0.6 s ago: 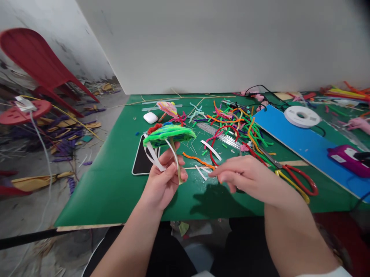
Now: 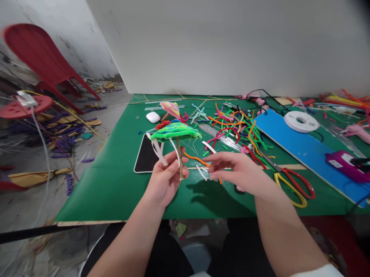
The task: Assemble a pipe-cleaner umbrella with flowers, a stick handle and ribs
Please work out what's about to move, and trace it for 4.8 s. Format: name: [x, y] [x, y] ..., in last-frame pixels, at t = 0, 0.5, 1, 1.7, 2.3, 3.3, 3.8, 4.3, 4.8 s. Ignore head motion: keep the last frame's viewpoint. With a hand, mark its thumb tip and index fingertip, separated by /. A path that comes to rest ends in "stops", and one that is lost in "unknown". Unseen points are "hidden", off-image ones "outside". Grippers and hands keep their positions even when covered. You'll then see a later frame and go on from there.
green and blue pipe-cleaner umbrella: [176, 133] [178, 134] [177, 134] [171, 132] [195, 142] [227, 138] [219, 140] [219, 141] [218, 142]
left hand: [180, 160]/[182, 150] [181, 162]/[182, 152] [180, 162]/[181, 150] [175, 160]/[176, 148] [196, 168]/[190, 164] [210, 148]/[211, 154] [201, 148]/[202, 149] [199, 148]/[201, 150] [198, 150]/[202, 154]
right hand: [210, 176]/[203, 162] [214, 167]/[221, 173] [205, 174]/[194, 166] [195, 182]/[184, 164] [200, 156]/[190, 159] [221, 147]/[216, 155] [215, 149]/[208, 153] [212, 151]/[209, 160] [211, 153]/[207, 154]

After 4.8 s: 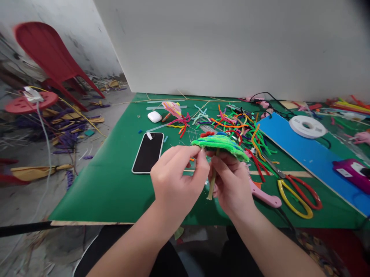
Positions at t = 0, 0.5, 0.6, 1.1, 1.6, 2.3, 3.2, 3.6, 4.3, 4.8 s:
green and blue pipe-cleaner umbrella: [220, 146] [220, 147] [220, 147] [219, 148] [220, 149] [218, 149] [225, 143] [231, 140] [223, 149] [227, 144]
left hand: [199, 153]/[203, 158] [196, 154]/[200, 164] [196, 154]/[200, 164] [195, 154]/[200, 163] [194, 153]/[200, 161] [196, 155]/[201, 166] [205, 161]/[207, 168] [199, 158]/[201, 170] [211, 166]/[210, 170] [212, 184]/[211, 189]
right hand: [213, 157]/[208, 158] [212, 157]/[207, 157] [212, 157]/[207, 157] [211, 158]/[206, 157] [212, 159]/[206, 159] [211, 161]/[208, 161] [218, 151]/[213, 152] [222, 148]/[218, 154] [212, 158]/[213, 166] [218, 150]/[217, 164]

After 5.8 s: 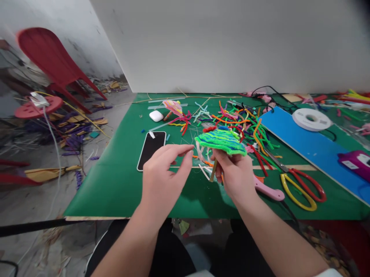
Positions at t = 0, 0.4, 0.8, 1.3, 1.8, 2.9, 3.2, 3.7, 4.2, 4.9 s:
green and blue pipe-cleaner umbrella: [221, 142] [217, 145] [217, 145] [217, 147] [215, 149] [222, 143] [232, 138] [242, 135] [253, 132] [265, 130]
left hand: [189, 155]/[193, 149] [198, 156]/[201, 162] [198, 155]/[200, 160] [195, 153]/[196, 154] [193, 154]/[191, 161] [206, 158]/[206, 157] [189, 153]/[186, 142] [166, 157]/[160, 143] [149, 137]/[149, 134] [146, 143]/[146, 138]
right hand: [213, 150]/[213, 160] [210, 154]/[209, 161] [210, 156]/[209, 161] [210, 156]/[213, 170] [209, 158]/[210, 171] [214, 151]/[214, 159] [222, 146]/[222, 150] [232, 140]/[231, 147] [242, 138]/[241, 145] [252, 135]/[250, 143]

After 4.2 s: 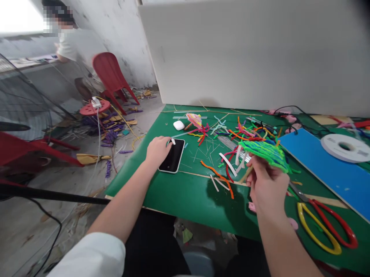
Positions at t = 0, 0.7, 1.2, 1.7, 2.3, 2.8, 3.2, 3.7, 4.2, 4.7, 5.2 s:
green and blue pipe-cleaner umbrella: [264, 155] [275, 155] [286, 158] [280, 159] [254, 160] [256, 161] [248, 162] stops
left hand: [172, 144]/[172, 141] [169, 149]/[169, 144] [172, 179]/[170, 167] [171, 179]/[169, 165] [174, 177]/[172, 165] [177, 170]/[171, 159] [160, 144]/[166, 142] [165, 147]/[172, 147] stops
right hand: [253, 158]/[252, 164] [262, 158]/[261, 164] [272, 161]/[269, 168] [268, 162]/[265, 167] [246, 166]/[245, 169] [247, 167]/[247, 170] [239, 168]/[239, 170] stops

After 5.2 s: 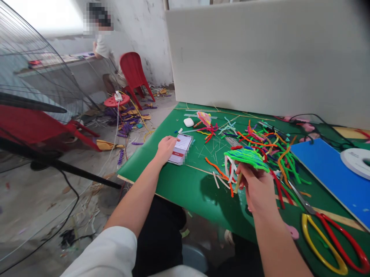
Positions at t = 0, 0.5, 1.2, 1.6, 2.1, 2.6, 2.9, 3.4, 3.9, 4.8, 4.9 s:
green and blue pipe-cleaner umbrella: [247, 158] [246, 159] [245, 159] [246, 158] [246, 158] [246, 155] [250, 155] [237, 156] [234, 159] [229, 159] [229, 158]
left hand: [175, 139]/[180, 142] [173, 139]/[181, 142] [177, 140]/[181, 138] [181, 146]/[185, 147] [181, 146]/[185, 148] [209, 149]/[211, 155] [226, 160]/[225, 161] [221, 159]/[224, 159] [217, 159]/[221, 159] [215, 159]/[219, 162] [215, 159]/[218, 162]
right hand: [239, 163]/[239, 168] [237, 163]/[237, 167] [237, 163]/[237, 166] [237, 162]/[237, 167] [237, 163]/[237, 168] [239, 160]/[238, 164] [243, 157]/[240, 161] [229, 161]/[229, 167] [227, 163]/[227, 166] [223, 163]/[222, 167] [223, 162]/[221, 169]

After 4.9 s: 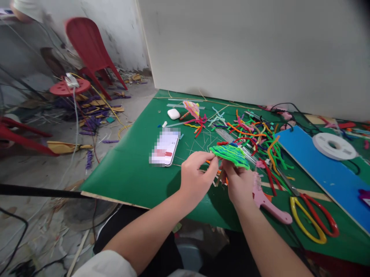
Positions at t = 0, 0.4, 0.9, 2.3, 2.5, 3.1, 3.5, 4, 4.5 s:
green and blue pipe-cleaner umbrella: [230, 155] [229, 154] [237, 149] [245, 151] [240, 150] [206, 132] [157, 114] [34, 80] [68, 85]
short white ribbon strip: [219, 179] [219, 179] [219, 179] [219, 179] [219, 179] [219, 179] [215, 174] stops
left hand: [215, 159]/[219, 162] [216, 159]/[219, 162] [227, 167]/[227, 172] [231, 169]/[231, 169] [232, 167]/[232, 170] [207, 147]/[204, 148] [173, 133]/[167, 132] [87, 114]/[87, 107] [104, 116]/[98, 105]
right hand: [222, 161]/[220, 168] [222, 160]/[219, 166] [230, 155]/[227, 159] [240, 154]/[233, 155] [234, 157]/[226, 159] [224, 162]/[219, 163] [219, 177]/[219, 179] [214, 173]/[215, 177] [219, 170]/[216, 167]

